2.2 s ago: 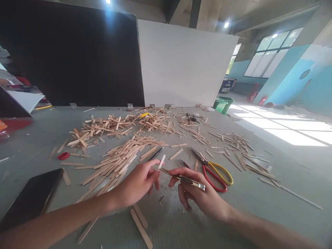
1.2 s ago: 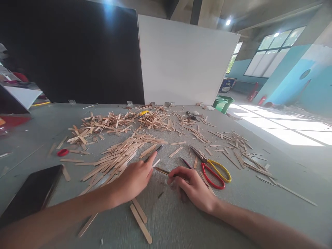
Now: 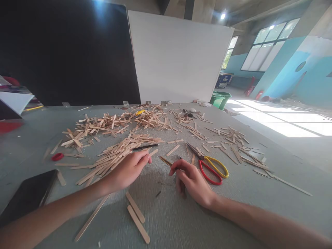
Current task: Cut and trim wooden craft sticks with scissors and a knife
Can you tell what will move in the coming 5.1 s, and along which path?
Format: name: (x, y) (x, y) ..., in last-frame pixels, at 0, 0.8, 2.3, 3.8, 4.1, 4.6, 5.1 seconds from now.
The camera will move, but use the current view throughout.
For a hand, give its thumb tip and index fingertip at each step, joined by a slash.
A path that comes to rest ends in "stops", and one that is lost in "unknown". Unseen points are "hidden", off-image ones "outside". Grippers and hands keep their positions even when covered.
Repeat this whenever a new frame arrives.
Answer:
yellow craft knife: (174, 167) (175, 168) (176, 170) (179, 149) (175, 159) (172, 165) (172, 167)
small wooden craft stick: (151, 154) (153, 156) (153, 160) (149, 152) (152, 152) (157, 159) (158, 161)
left hand: (151, 155)/(149, 165) (150, 157)/(152, 164) (153, 160)/(151, 169) (147, 156)/(150, 161) (151, 155)/(146, 164) (154, 163)/(148, 174) (155, 165)/(148, 176)
right hand: (178, 173)/(173, 172) (178, 174)/(173, 173) (174, 173)/(171, 174) (184, 158)/(178, 149) (194, 167)/(178, 155) (197, 172)/(181, 160) (196, 172)/(177, 161)

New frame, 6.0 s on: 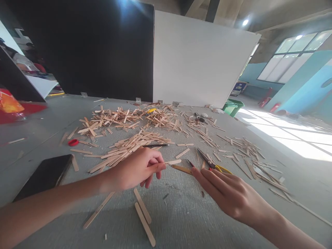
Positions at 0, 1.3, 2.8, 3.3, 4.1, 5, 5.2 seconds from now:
yellow craft knife: (189, 172) (191, 181) (182, 189) (180, 187) (182, 183) (188, 187) (185, 187)
small wooden craft stick: (171, 163) (173, 179) (174, 184) (173, 185) (173, 181) (175, 184) (175, 185)
left hand: (171, 167)/(160, 176) (176, 181)/(166, 187) (169, 185)/(161, 196) (170, 187)/(163, 199) (169, 181)/(163, 194) stops
right hand: (210, 182)/(194, 171) (201, 186)/(200, 190) (195, 188)/(190, 192) (194, 188)/(188, 192) (200, 188)/(185, 181) (205, 195)/(193, 189) (201, 195)/(193, 197)

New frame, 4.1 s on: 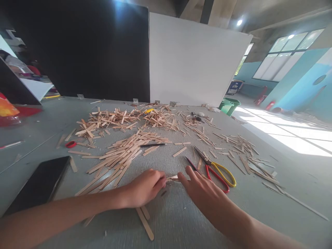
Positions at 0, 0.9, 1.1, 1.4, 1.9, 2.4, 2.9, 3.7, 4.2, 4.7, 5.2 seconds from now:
yellow craft knife: (179, 181) (185, 184) (182, 184) (179, 183) (177, 181) (174, 182) (173, 182) (173, 181) (182, 184) (182, 187) (178, 185)
small wooden craft stick: (171, 178) (173, 181) (173, 182) (171, 182) (169, 181) (167, 183) (167, 181) (167, 177) (175, 170) (177, 175) (175, 172)
left hand: (167, 179)/(161, 192) (169, 180)/(162, 192) (167, 180)/(161, 193) (166, 179)/(161, 192) (162, 181)/(156, 192) (161, 186)/(154, 199) (161, 183)/(154, 196) (161, 185)/(159, 197) (165, 179)/(161, 189) (166, 183)/(161, 194) (165, 184)/(161, 194)
right hand: (197, 184)/(182, 178) (201, 191)/(190, 186) (197, 192)/(190, 194) (195, 188)/(188, 190) (188, 180)/(185, 184) (184, 184)/(182, 188) (187, 181)/(182, 186) (187, 186)/(181, 189) (180, 186)/(183, 195) (177, 197)/(180, 203) (172, 197)/(174, 201)

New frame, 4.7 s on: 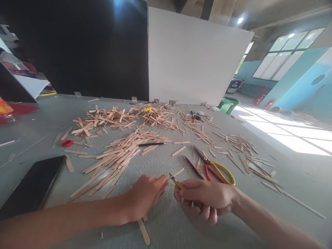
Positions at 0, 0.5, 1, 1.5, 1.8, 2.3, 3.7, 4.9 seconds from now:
yellow craft knife: (181, 187) (177, 185) (177, 187) (172, 190) (176, 184) (180, 173) (175, 166) (175, 167)
small wooden craft stick: (175, 175) (174, 172) (175, 175) (174, 174) (173, 171) (165, 180) hidden hidden
right hand: (175, 197)/(178, 203) (170, 198)/(173, 202) (170, 198)/(172, 203) (162, 194)/(164, 199) (172, 190)/(174, 195) (184, 175)/(183, 186) (193, 177)/(174, 162) (188, 177)/(174, 162)

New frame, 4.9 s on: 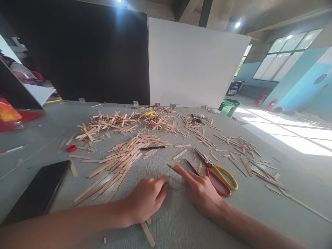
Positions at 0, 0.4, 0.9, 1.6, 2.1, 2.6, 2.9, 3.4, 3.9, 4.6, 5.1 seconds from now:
left hand: (166, 184)/(166, 193) (165, 182)/(168, 183) (164, 182)/(168, 170) (163, 183)/(168, 171) (165, 185)/(170, 181) (164, 183)/(170, 177) (164, 183)/(169, 175) (163, 184)/(169, 177) (164, 183)/(169, 177) (164, 184)/(165, 190) (164, 185)/(164, 192)

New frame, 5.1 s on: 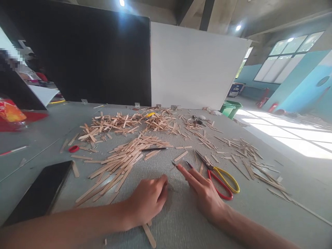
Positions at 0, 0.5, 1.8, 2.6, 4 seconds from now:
yellow craft knife: (179, 169) (177, 172) (179, 171) (178, 174) (176, 184)
left hand: (165, 187)/(165, 194) (165, 187)/(164, 194) (166, 187)/(164, 194) (164, 182)/(166, 177) (177, 187)/(169, 180)
right hand: (189, 182)/(175, 169) (191, 183)/(176, 169) (189, 182)/(177, 168) (186, 182)/(174, 170) (184, 186)/(175, 177)

